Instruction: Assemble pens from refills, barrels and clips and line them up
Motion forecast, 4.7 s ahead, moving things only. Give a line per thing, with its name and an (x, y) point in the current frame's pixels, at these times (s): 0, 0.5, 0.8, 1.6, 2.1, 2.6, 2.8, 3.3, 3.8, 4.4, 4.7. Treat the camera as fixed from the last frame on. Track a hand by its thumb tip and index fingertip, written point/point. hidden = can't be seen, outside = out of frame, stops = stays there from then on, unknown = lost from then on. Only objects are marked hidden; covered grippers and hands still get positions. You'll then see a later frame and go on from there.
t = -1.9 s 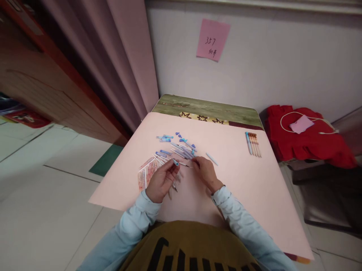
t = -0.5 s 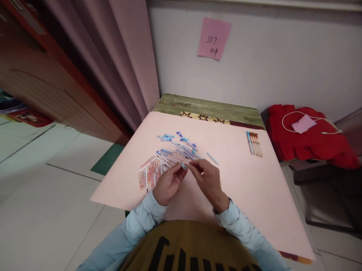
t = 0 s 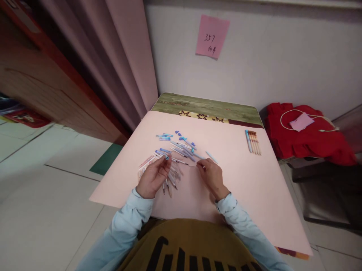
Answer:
short blue pen section: (167, 157) (162, 156) (161, 157) (182, 158) (184, 161) (185, 162) (182, 161) (182, 162) (183, 161) (186, 160) (195, 157)
light blue pen barrel: (210, 157) (210, 157) (210, 157) (210, 157) (210, 157) (210, 157) (211, 155) (210, 157) (195, 168) (200, 169) (211, 168)
left hand: (164, 158)/(163, 154) (159, 156)/(158, 151) (157, 157)/(157, 151) (180, 157)/(179, 156) (183, 159)/(181, 159) (183, 161)/(181, 160) (179, 161)/(179, 160) (179, 160)/(178, 159) (180, 160)/(178, 160) (189, 162)/(186, 160) (201, 158)/(199, 160)
right hand: (200, 165)/(197, 165) (181, 156)/(181, 157) (182, 158)/(184, 161) (193, 162)/(188, 159) (190, 165)/(187, 160) (194, 163)/(190, 157) (213, 157)/(211, 154) (213, 160)/(213, 160) (200, 172)/(197, 169) (207, 175)/(204, 170) (215, 172)/(213, 168)

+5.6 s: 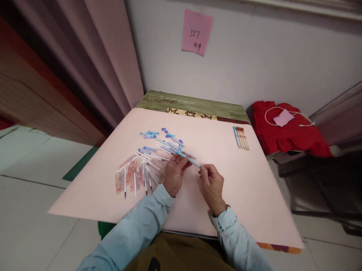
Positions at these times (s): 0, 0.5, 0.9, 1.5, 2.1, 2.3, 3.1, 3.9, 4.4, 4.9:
short blue pen section: (180, 153) (180, 153) (181, 153) (180, 152) (181, 154) (182, 154) (178, 154) (179, 155) (197, 166) (187, 160)
light blue pen barrel: (193, 162) (193, 164) (192, 164) (192, 166) (192, 166) (192, 167) (189, 167) (191, 167) (213, 171) (206, 169)
left hand: (189, 159)/(184, 154) (187, 158)/(183, 153) (187, 158)/(183, 153) (187, 158)/(183, 153) (190, 160)/(190, 160) (191, 160)/(192, 161) (177, 153)/(182, 155) (179, 154)/(182, 157) (195, 166)/(197, 165) (184, 156)/(188, 156)
right hand: (202, 168)/(200, 171) (201, 169)/(198, 173) (200, 169)/(197, 173) (195, 172)/(195, 170) (197, 172)/(194, 173) (198, 171)/(194, 178) (192, 175)/(193, 175) (196, 173)/(195, 170) (208, 171)/(207, 167) (204, 170)/(205, 168)

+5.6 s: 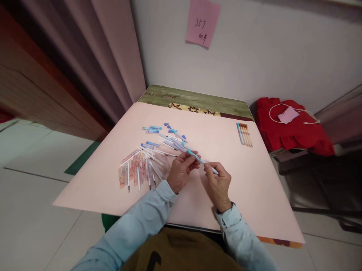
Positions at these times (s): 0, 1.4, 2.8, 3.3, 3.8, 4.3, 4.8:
short blue pen section: (191, 153) (189, 152) (178, 148) (186, 147) stops
light blue pen barrel: (208, 166) (198, 164) (208, 164) (210, 164) (210, 163) (206, 160) (204, 160)
left hand: (196, 155)/(196, 152) (198, 158)/(199, 160) (186, 150)/(189, 151) (192, 154)/(193, 151) (192, 153)/(192, 151) (183, 146)/(184, 148) (185, 149)/(188, 143)
right hand: (206, 165)/(205, 168) (198, 169)/(196, 175) (206, 165)/(206, 162) (210, 165)/(213, 159) (211, 164)/(210, 161) (210, 164)/(210, 163) (194, 174)/(193, 173)

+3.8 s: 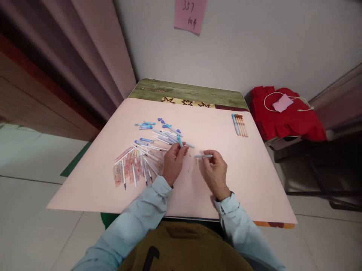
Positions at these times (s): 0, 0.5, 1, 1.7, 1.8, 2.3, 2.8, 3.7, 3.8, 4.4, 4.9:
short blue pen section: (180, 142) (178, 143) (179, 142) (175, 142) (176, 142) (185, 148) (185, 148) (187, 151) (186, 150) (187, 150) (191, 154)
small white pen insert: (188, 170) (188, 170) (188, 164) (190, 162) (190, 161) (191, 156) (189, 155) (191, 159) (189, 158) stops
left hand: (186, 147)/(187, 145) (177, 140)/(178, 142) (179, 143)/(181, 138) (174, 143)/(176, 134) (174, 143)/(177, 135) (186, 148)/(187, 146) (191, 151)/(191, 150) (189, 152)/(191, 148) (190, 153)/(190, 148) (191, 154)/(192, 147) (193, 156)/(195, 150)
right hand: (206, 157)/(205, 154) (206, 156)/(205, 156) (189, 168)/(189, 167) (194, 165)/(191, 165) (195, 163)/(192, 164) (197, 157)/(203, 155) (198, 158)/(201, 155) (201, 160)/(206, 157) (200, 160)/(205, 158) (200, 161)/(205, 158) (199, 161)/(201, 157)

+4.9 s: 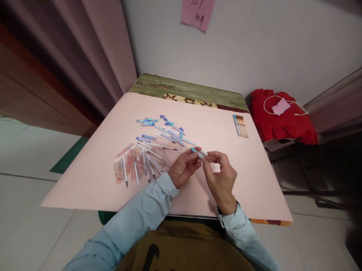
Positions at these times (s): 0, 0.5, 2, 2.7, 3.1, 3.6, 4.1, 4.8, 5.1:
short blue pen section: (196, 152) (195, 151) (183, 142) (196, 153) (195, 152) (189, 148) (193, 151) (196, 158) (194, 154)
left hand: (199, 154)/(200, 149) (192, 151)/(195, 147) (180, 143)/(182, 138) (196, 153)/(198, 149) (195, 153)/(197, 149) (189, 149)/(192, 146) (194, 152)/(196, 149) (198, 158)/(200, 156) (195, 155)/(196, 153)
right hand: (205, 159)/(208, 156) (208, 159)/(212, 154) (201, 158)/(200, 159) (207, 154)/(206, 154) (196, 152)/(195, 152) (194, 143)/(195, 145) (199, 138)/(198, 144) (186, 151)/(184, 153) (188, 153)/(185, 154)

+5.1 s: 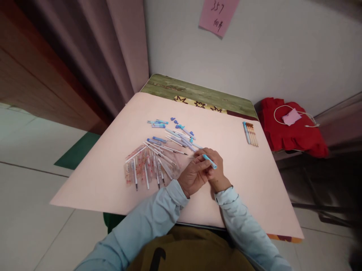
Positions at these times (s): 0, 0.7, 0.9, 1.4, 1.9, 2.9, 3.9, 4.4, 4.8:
short blue pen section: (210, 161) (202, 152) (202, 153) (201, 154) (205, 155) (195, 146) (199, 151) (205, 156) (204, 155)
left hand: (212, 162)/(212, 160) (199, 151)/(201, 149) (199, 151)/(202, 149) (204, 154)/(204, 149) (209, 158)/(209, 150) (194, 145)/(194, 141) (205, 153)/(203, 146) (209, 157)/(210, 149) (208, 156)/(208, 148)
right hand: (199, 158)/(196, 158) (210, 157)/(209, 156) (208, 159)/(206, 158) (214, 161)/(211, 162) (213, 162)/(215, 162) (206, 160)/(203, 160) (210, 158)/(209, 161) (214, 162)/(214, 166) (215, 163)/(212, 164)

